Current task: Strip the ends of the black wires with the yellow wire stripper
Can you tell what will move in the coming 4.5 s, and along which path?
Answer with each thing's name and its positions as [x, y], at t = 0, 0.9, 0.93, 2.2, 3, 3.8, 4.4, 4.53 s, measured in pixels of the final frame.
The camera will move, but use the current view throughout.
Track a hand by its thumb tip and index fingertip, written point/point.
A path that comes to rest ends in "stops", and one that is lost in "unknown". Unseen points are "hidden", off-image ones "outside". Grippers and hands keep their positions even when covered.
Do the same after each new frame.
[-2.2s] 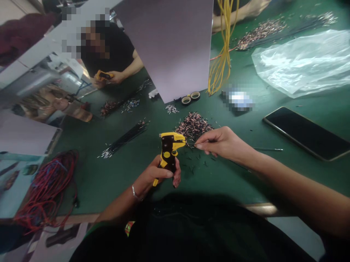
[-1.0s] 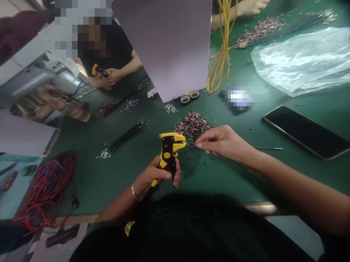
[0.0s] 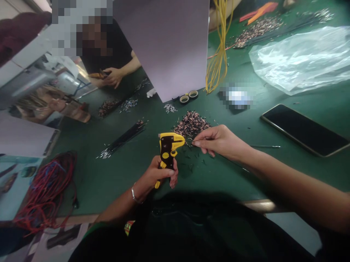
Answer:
yellow and black wire stripper: [166, 154] [163, 146] [162, 146] [161, 144] [173, 151] [178, 145] [178, 146] [179, 148]
short black wire: [191, 143] [194, 139] [193, 139] [197, 141] [209, 148] [200, 143] [197, 147] [196, 148]
left hand: [175, 174]/[176, 170] [167, 165]/[176, 153] [166, 164]/[176, 152] [164, 169]/[176, 145] [173, 178]/[187, 151] [182, 174]/[191, 149] [185, 172]/[189, 152] [187, 173]/[191, 154]
right hand: [192, 145]/[194, 147] [195, 138]/[196, 145] [196, 139]/[197, 146] [200, 140]/[198, 143] [213, 149]/[214, 158] [205, 144]/[207, 154] [202, 150]/[206, 162] [202, 150]/[206, 162]

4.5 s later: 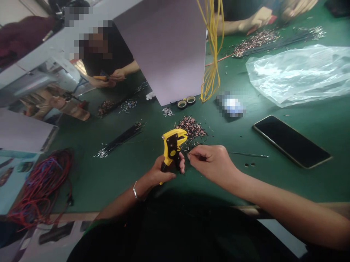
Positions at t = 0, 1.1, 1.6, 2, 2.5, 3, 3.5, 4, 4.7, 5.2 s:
yellow and black wire stripper: [172, 154] [171, 154] [169, 148] [169, 152] [171, 155] [171, 156] [171, 156] [170, 153] [162, 144] [164, 147]
short black wire: [188, 154] [187, 157] [192, 152] [194, 141] [193, 144] [194, 144] [194, 144] [193, 144] [195, 151] [191, 160]
left hand: [179, 178]/[183, 159] [182, 168]/[180, 163] [178, 163]/[175, 161] [168, 176]/[181, 161] [168, 181]/[183, 166] [173, 180]/[181, 170] [176, 180]/[179, 173] [178, 174]/[176, 170] [173, 164]/[174, 154] [177, 164]/[175, 157]
right hand: [194, 157]/[196, 169] [193, 160]/[193, 168] [193, 154]/[192, 159] [195, 143]/[194, 145] [195, 145]/[192, 149] [194, 146]/[193, 149] [194, 146]/[193, 148] [192, 148]/[192, 146] [195, 154]/[197, 159] [192, 162]/[194, 169]

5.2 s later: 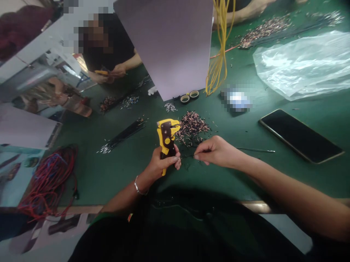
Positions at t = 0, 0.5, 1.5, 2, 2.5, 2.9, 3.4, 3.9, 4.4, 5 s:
yellow and black wire stripper: [167, 142] [170, 143] [177, 149] [178, 150] [178, 151] [173, 148] [173, 147] [175, 150] [173, 151] [169, 145]
short black wire: [194, 155] [200, 143] [193, 149] [192, 151] [191, 153] [189, 150] [196, 139] [196, 142] [195, 141] [193, 142]
left hand: [180, 158]/[178, 152] [178, 163]/[182, 150] [185, 170]/[189, 155] [187, 170]/[189, 157] [188, 166]/[185, 162] [186, 162]/[180, 160] [173, 172]/[183, 162] [174, 175]/[185, 164] [178, 172]/[182, 167] [175, 164]/[175, 161]
right hand: [195, 157]/[198, 163] [199, 143]/[202, 150] [195, 152]/[201, 161] [193, 154]/[195, 164] [192, 155]/[198, 164] [191, 153]/[194, 161] [196, 139]/[199, 147] [195, 142]/[196, 148] [195, 142]/[195, 147] [194, 140]/[191, 144]

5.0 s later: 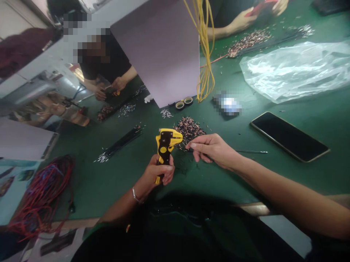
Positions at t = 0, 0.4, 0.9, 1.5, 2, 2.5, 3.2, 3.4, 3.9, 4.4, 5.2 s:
yellow and black wire stripper: [164, 151] [159, 148] [157, 145] [162, 149] [170, 154] [171, 154] [174, 156] [173, 157] [168, 151] [169, 153] [169, 154]
short black wire: [187, 146] [186, 143] [185, 163] [187, 150] [185, 153] [184, 156] [184, 158] [183, 158] [183, 151] [189, 144] [190, 144]
left hand: [172, 170]/[171, 167] [170, 168]/[174, 157] [172, 160]/[170, 151] [173, 166]/[175, 154] [178, 175]/[183, 159] [180, 173]/[182, 160] [184, 173]/[183, 164] [185, 172]/[181, 166] [179, 169]/[179, 162] [171, 176]/[179, 167] [174, 175]/[179, 170]
right hand: [188, 145]/[186, 149] [191, 142]/[188, 146] [186, 165]/[192, 174] [187, 151]/[190, 157] [187, 156]/[192, 166] [187, 159]/[190, 169] [187, 161]/[189, 170] [186, 161]/[191, 171] [186, 153]/[186, 161] [193, 145]/[189, 151] [192, 147]/[190, 153]

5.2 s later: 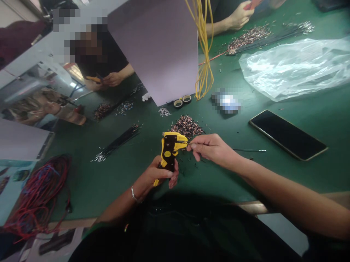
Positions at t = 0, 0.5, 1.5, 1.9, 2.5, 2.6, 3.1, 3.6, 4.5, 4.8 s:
short black wire: [189, 144] [189, 144] [191, 144] [189, 144] [189, 142] [190, 141] [187, 142] [188, 151] [189, 147] [189, 147]
left hand: [173, 176]/[178, 170] [174, 174]/[177, 169] [175, 174]/[176, 171] [172, 169]/[172, 167] [167, 174]/[181, 163] [164, 172]/[180, 160] [162, 168]/[181, 157] [175, 179]/[185, 158] [171, 181]/[186, 158] [171, 177]/[183, 157]
right hand: [191, 147]/[189, 153] [191, 146]/[188, 151] [190, 147]/[189, 153] [190, 145]/[188, 148] [193, 143]/[189, 147] [193, 143]/[190, 147] [192, 147]/[187, 147] [192, 156]/[188, 157] [188, 148]/[189, 148] [187, 149]/[190, 147]

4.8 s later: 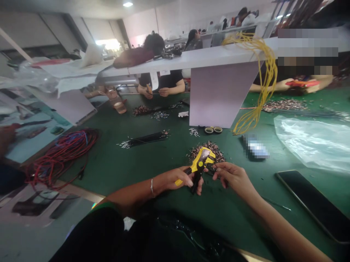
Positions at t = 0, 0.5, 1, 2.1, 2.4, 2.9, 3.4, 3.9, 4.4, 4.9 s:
yellow and black wire stripper: [200, 165] [195, 156] [194, 154] [201, 168] [202, 170] [203, 170] [202, 169] [203, 169] [201, 172] [202, 164]
short black wire: [215, 167] [227, 164] [229, 166] [226, 170] [225, 170] [225, 170] [224, 170] [225, 169] stops
left hand: [191, 185]/[206, 174] [185, 177]/[203, 162] [182, 172]/[202, 160] [186, 185]/[210, 180] [187, 186]/[210, 181] [190, 188]/[210, 185] [191, 189]/[207, 186] [199, 189]/[206, 185] [201, 192]/[204, 188] [201, 186]/[204, 180]
right hand: [214, 168]/[214, 168] [228, 163]/[228, 165] [229, 167]/[227, 169] [229, 171]/[222, 172] [229, 172]/[221, 173] [228, 173]/[220, 174] [228, 173]/[220, 174] [228, 171]/[220, 172] [226, 172]/[219, 172] [227, 169]/[221, 169]

